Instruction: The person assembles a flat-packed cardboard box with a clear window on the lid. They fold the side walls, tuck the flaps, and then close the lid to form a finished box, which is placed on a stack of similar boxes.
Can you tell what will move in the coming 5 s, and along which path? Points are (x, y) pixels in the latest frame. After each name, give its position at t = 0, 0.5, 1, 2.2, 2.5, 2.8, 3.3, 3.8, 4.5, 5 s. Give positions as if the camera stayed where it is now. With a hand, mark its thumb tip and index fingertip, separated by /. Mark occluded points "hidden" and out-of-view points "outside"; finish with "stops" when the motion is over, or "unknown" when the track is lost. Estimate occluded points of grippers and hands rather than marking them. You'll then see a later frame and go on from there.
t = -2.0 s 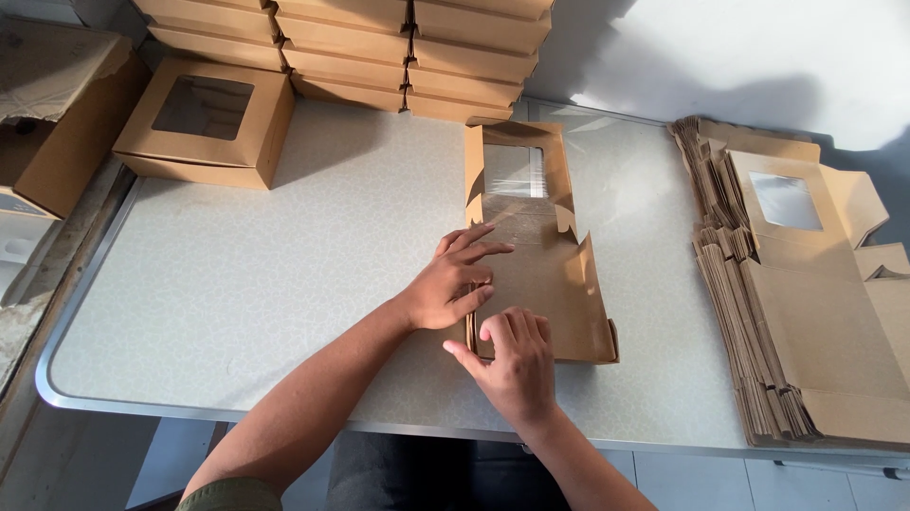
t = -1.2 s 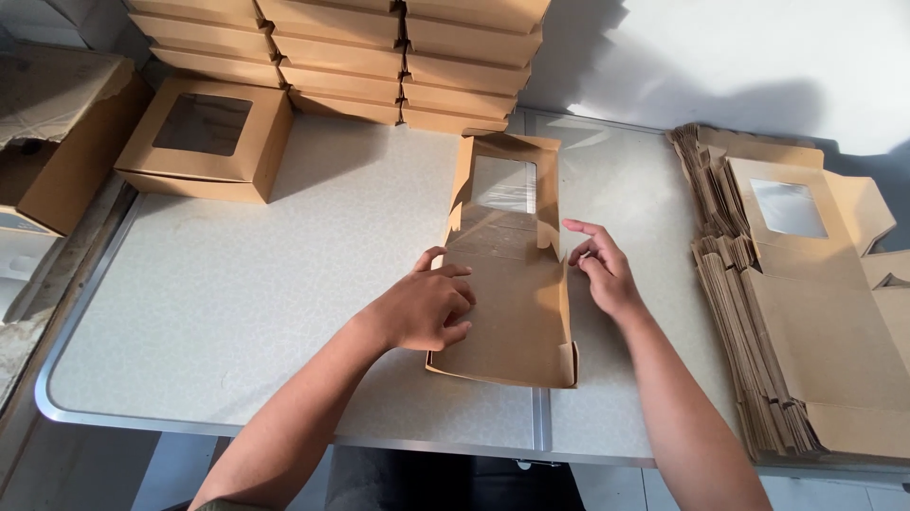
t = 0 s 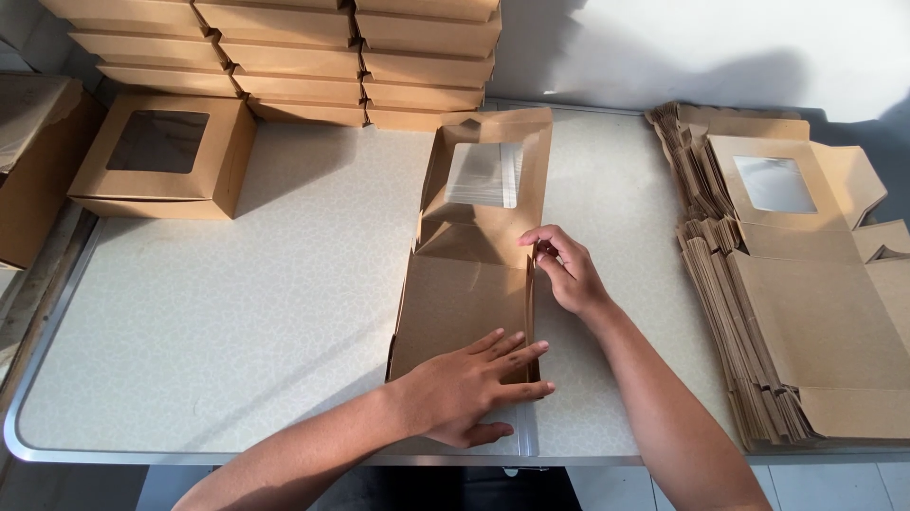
brown cardboard box with window lid: (473, 255) (479, 252) (467, 258) (455, 260) (453, 259) (456, 256) (502, 236) (506, 244) (513, 251) (474, 256)
left hand: (509, 432)/(550, 389) (492, 342)/(496, 306) (410, 244)/(403, 243) (395, 240)/(388, 243) (400, 243)/(392, 248) (400, 245)/(392, 248) (421, 244)/(433, 226) (441, 262)/(441, 250) (438, 273)/(445, 272) (406, 248)/(409, 243)
right hand: (541, 254)/(523, 247) (536, 263)/(524, 268) (530, 272)/(517, 279) (519, 286)/(506, 299) (510, 292)/(495, 304) (521, 291)/(508, 305) (566, 254)/(559, 267) (567, 255)/(560, 266) (566, 250)/(549, 251) (532, 267)/(517, 266)

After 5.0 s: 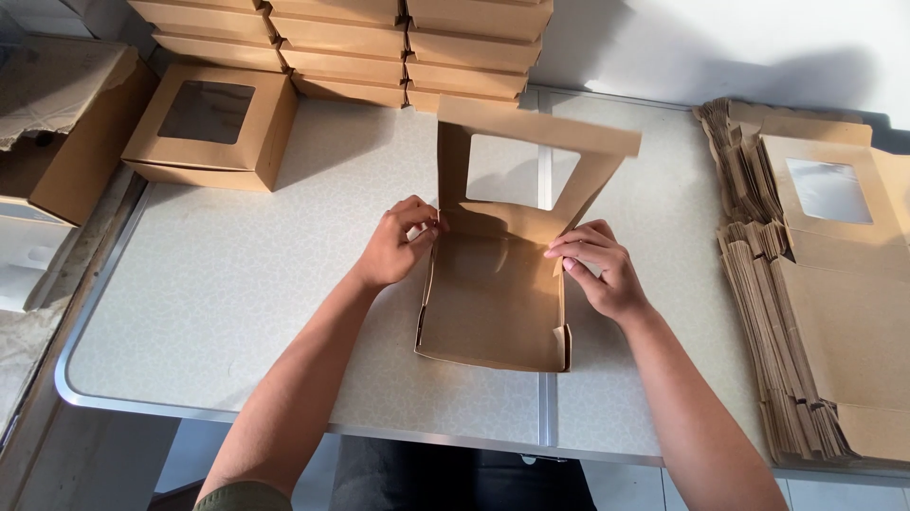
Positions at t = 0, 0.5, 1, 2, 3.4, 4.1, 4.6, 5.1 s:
left hand: (437, 232)/(440, 227) (437, 231)/(426, 221) (438, 234)/(430, 227) (454, 233)/(441, 209) (435, 240)/(429, 255) (430, 217)/(422, 218) (423, 234)/(434, 201) (427, 217)/(430, 218)
right hand: (564, 259)/(549, 257) (568, 250)/(562, 242) (578, 243)/(600, 228) (593, 252)/(610, 216) (593, 257)/(607, 212) (583, 246)/(598, 205) (580, 267)/(600, 205) (574, 264)/(589, 213)

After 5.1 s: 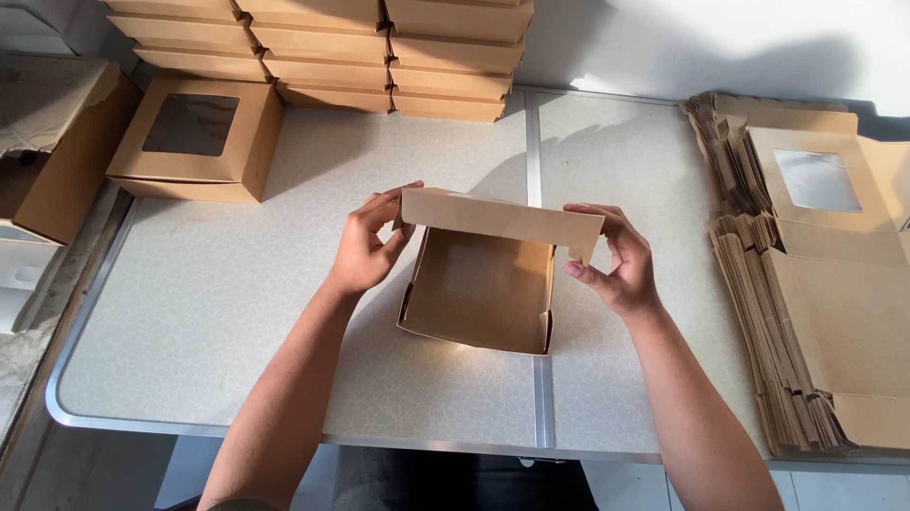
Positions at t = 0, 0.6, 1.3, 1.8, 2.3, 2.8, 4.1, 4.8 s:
brown cardboard box with window lid: (486, 260) (482, 260) (481, 257) (485, 257) (484, 258) (484, 257) (492, 229) (502, 216)
left hand: (415, 223)/(418, 223) (422, 241)/(413, 174) (413, 255)/(424, 196) (414, 261)/(428, 201) (412, 262)/(428, 203) (413, 262)/(431, 201) (416, 252)/(424, 196) (463, 291)/(450, 213)
right hand: (564, 265)/(576, 213) (563, 267)/(575, 215) (553, 276)/(566, 219) (552, 289)/(555, 229) (550, 296)/(552, 239) (531, 371)/(540, 239) (540, 275)/(558, 203) (572, 245)/(591, 192)

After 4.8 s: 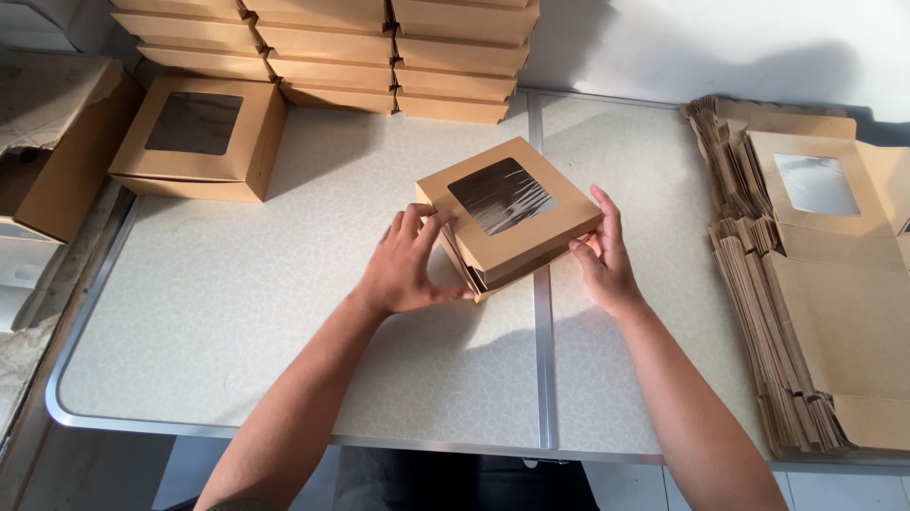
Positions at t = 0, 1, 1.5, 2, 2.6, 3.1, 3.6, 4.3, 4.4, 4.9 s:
brown cardboard box with window lid: (506, 217) (504, 209) (509, 206) (508, 207) (503, 208) (504, 209) (453, 214) (444, 236) (453, 240) (456, 242)
left hand: (467, 292)/(456, 213) (470, 239)/(450, 201) (480, 272)/(465, 205) (456, 232)/(458, 200) (446, 241)/(451, 210) (449, 257)/(452, 224) (396, 249)/(403, 186) (370, 218)/(396, 187) (384, 225)/(408, 194) (385, 224)/(411, 195)
right hand: (575, 247)/(595, 194) (567, 250)/(580, 196) (555, 237)/(585, 196) (553, 237)/(580, 200) (566, 238)/(575, 206) (570, 240)/(574, 207) (524, 294)/(534, 237) (528, 254)/(536, 209) (531, 248)/(531, 212) (541, 242)/(535, 223)

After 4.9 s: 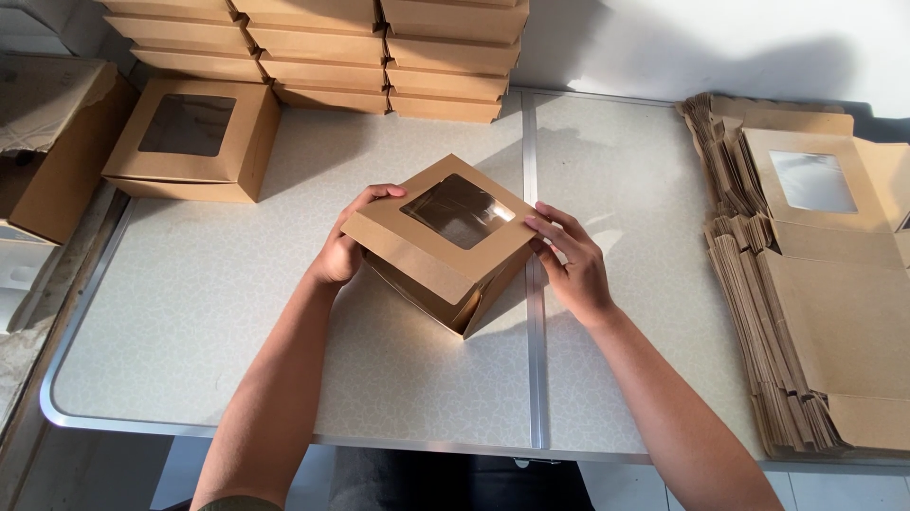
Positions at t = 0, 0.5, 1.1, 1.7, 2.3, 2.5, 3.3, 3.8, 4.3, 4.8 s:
brown cardboard box with window lid: (446, 241) (448, 242) (451, 244) (451, 244) (454, 238) (463, 226) (498, 215) (526, 240) (520, 245) (518, 239)
left hand: (374, 224)/(401, 194) (378, 229)/(402, 194) (381, 234)/(406, 199) (380, 236)/(409, 199) (387, 225)/(407, 196) (399, 241)/(415, 202) (457, 295)/(428, 179) (474, 305)/(459, 209) (494, 338)/(503, 269) (484, 318)/(493, 283)
right hand: (532, 241)/(525, 221) (519, 281)/(505, 237) (483, 309)/(475, 306) (483, 314)/(484, 312) (478, 344)/(490, 255) (500, 304)/(512, 235) (548, 271)/(552, 214) (629, 226)/(591, 206) (626, 231)/(585, 212) (625, 229)/(584, 214)

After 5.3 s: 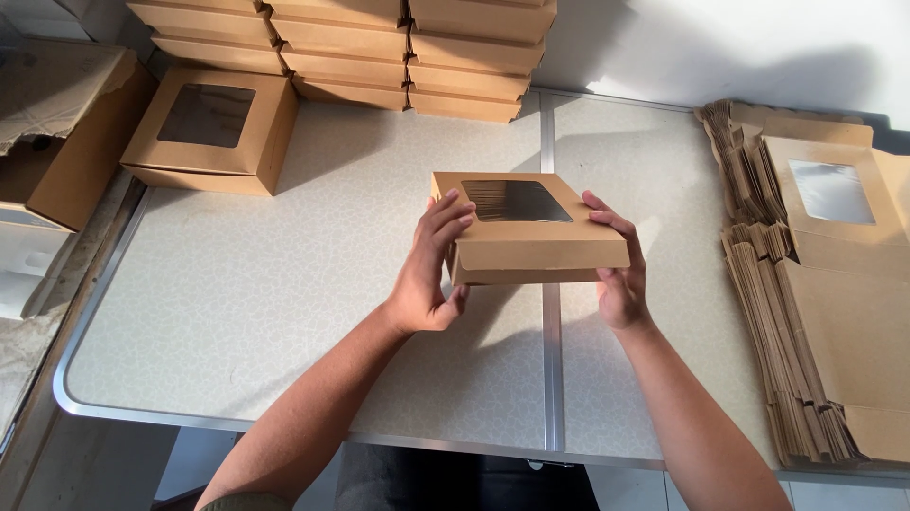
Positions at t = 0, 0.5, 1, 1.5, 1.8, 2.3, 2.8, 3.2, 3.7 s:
brown cardboard box with window lid: (523, 230) (520, 236) (520, 238) (519, 237) (521, 234) (519, 222) (514, 226) (551, 238) (529, 247)
left hand: (467, 287)/(472, 216) (460, 273)/(471, 204) (460, 252)/(453, 187) (448, 254)/(471, 219) (450, 253)/(479, 237) (448, 235)/(453, 201) (446, 220)/(426, 173) (478, 269)/(457, 200) (458, 264)/(458, 224)
right hand: (603, 260)/(593, 218) (604, 277)/(578, 224) (597, 258)/(598, 205) (596, 256)/(592, 210) (599, 255)/(589, 220) (595, 266)/(587, 245) (574, 288)/(590, 253) (602, 262)/(667, 215) (598, 269)/(619, 244)

